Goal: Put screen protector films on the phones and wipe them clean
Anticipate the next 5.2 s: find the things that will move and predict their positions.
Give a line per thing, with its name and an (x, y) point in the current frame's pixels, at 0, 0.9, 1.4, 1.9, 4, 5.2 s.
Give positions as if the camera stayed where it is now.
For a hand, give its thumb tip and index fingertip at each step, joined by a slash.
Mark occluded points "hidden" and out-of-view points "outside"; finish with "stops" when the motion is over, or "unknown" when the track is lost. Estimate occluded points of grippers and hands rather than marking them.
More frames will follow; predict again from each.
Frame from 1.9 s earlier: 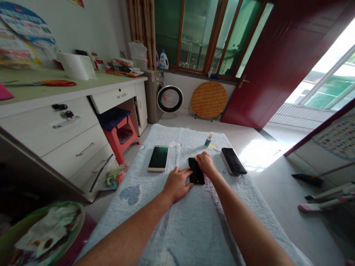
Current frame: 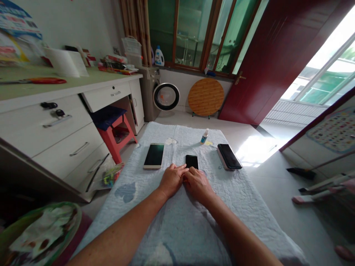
small orange cleaning cloth: hidden (199, 180) (199, 175) (196, 157) (196, 155) (195, 181)
left hand: (187, 174)/(191, 170) (185, 176)/(191, 171) (191, 182)/(190, 170) (191, 183)/(191, 171) (192, 183)/(191, 174) (188, 177)/(192, 174)
right hand: (187, 179)/(185, 180) (203, 180)/(200, 182) (200, 174)/(199, 177) (197, 156)/(196, 156) (197, 156)/(196, 159) (197, 182)/(195, 183)

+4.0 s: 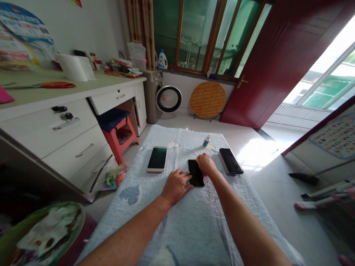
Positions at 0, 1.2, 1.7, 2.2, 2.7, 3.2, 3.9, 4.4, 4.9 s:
silver iPhone with black screen: (196, 173) (196, 172) (196, 172) (196, 173) (196, 173) (196, 173) (196, 173) (194, 171) (189, 170)
small orange cleaning cloth: (197, 159) (197, 185) (195, 185) (209, 180) (211, 174) (210, 174) (203, 177) (204, 179) (200, 178)
left hand: (194, 187)/(193, 178) (191, 181)/(194, 178) (190, 182)/(193, 178) (188, 182)/(194, 178) (187, 182)/(191, 175) (191, 186)/(191, 175) (196, 187)/(195, 176) (198, 187)/(194, 169) (191, 182)/(190, 167)
right hand: (199, 160)/(198, 163) (199, 187)/(197, 187) (196, 186)/(194, 188) (210, 181)/(208, 182) (211, 174)/(210, 176) (210, 174)/(208, 176) (203, 176)/(201, 176) (203, 175)/(200, 172) (198, 178)/(198, 177)

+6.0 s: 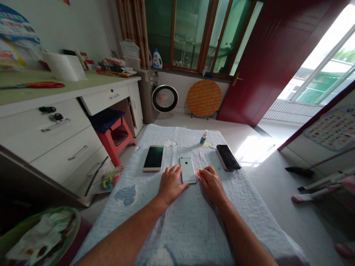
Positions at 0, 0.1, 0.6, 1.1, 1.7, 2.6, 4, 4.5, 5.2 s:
small orange cleaning cloth: (198, 174) (196, 174) (190, 162) (186, 156) (187, 156) (197, 181) hidden hidden hidden
left hand: (187, 184)/(183, 169) (188, 184)/(185, 170) (187, 184)/(186, 170) (187, 184)/(187, 171) (188, 184)/(187, 171) (187, 184)/(186, 170) (186, 184)/(186, 171) (186, 184)/(178, 161) (186, 183)/(184, 169)
right hand: (201, 175)/(197, 176) (197, 176)/(193, 177) (191, 162)/(189, 166) (187, 156)/(186, 159) (189, 156)/(187, 158) (199, 181)/(197, 187) (186, 156)/(183, 157) (182, 163)/(179, 165) (183, 177)/(182, 182)

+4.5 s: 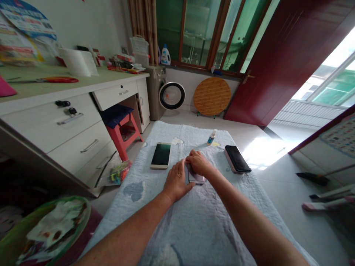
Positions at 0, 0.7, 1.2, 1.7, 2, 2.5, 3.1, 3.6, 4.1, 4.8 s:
small orange cleaning cloth: hidden hidden (191, 157) (189, 161) (192, 156) (192, 157) (188, 158) (194, 164) (192, 155) (192, 179)
left hand: (193, 183)/(186, 160) (193, 183)/(191, 168) (195, 184)/(192, 168) (196, 184)/(195, 173) (195, 185)/(194, 176) (195, 184)/(194, 175) (195, 184)/(195, 175) (196, 184)/(193, 176) (194, 184)/(193, 176) (194, 182)/(193, 170)
right hand: (189, 162)/(186, 164) (191, 177)/(189, 181) (192, 157)/(191, 160) (190, 162)/(188, 165) (193, 157)/(191, 159) (193, 159)/(192, 161) (190, 161)/(187, 161) (195, 168)/(192, 168) (193, 158)/(192, 160) (196, 182)/(188, 182)

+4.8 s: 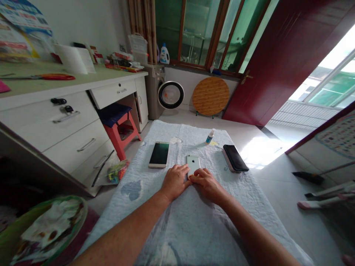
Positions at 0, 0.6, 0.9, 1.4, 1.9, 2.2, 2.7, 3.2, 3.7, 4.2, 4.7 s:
small orange cleaning cloth: (190, 178) (194, 156) (192, 163) (197, 171) (197, 161) (196, 177) (190, 171) hidden hidden hidden (190, 183)
left hand: (192, 181)/(191, 169) (192, 183)/(192, 171) (192, 182)/(191, 163) (192, 183)/(192, 170) (192, 183)/(192, 171) (191, 182)/(191, 170) (192, 183)/(192, 170) (191, 182)/(188, 155) (190, 182)/(190, 163) (187, 184)/(191, 168) (188, 174)/(191, 168)
right hand: (194, 181)/(186, 180) (195, 158)/(193, 160) (194, 168)/(188, 166) (199, 174)/(194, 174) (198, 164)/(197, 167) (201, 179)/(194, 181) (192, 176)/(186, 175) (190, 164)/(186, 164) (188, 177)/(183, 174) (187, 183)/(184, 184) (193, 190)/(187, 189)

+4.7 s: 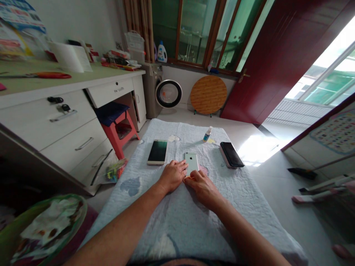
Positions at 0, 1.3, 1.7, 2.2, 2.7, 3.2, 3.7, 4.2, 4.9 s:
small orange cleaning cloth: (187, 179) (197, 181) (203, 178) (199, 168) (200, 174) (195, 177) (193, 157) (187, 156) (194, 171)
left hand: (186, 171)/(189, 165) (186, 173)/(189, 166) (187, 173)/(189, 166) (190, 179)/(189, 165) stops
right hand: (191, 185)/(185, 185) (200, 184)/(195, 186) (204, 180)/(199, 182) (200, 169)/(198, 174) (201, 174)/(200, 180) (197, 179)/(192, 181) (192, 160)/(191, 160) (188, 162)/(184, 161) (196, 175)/(191, 174)

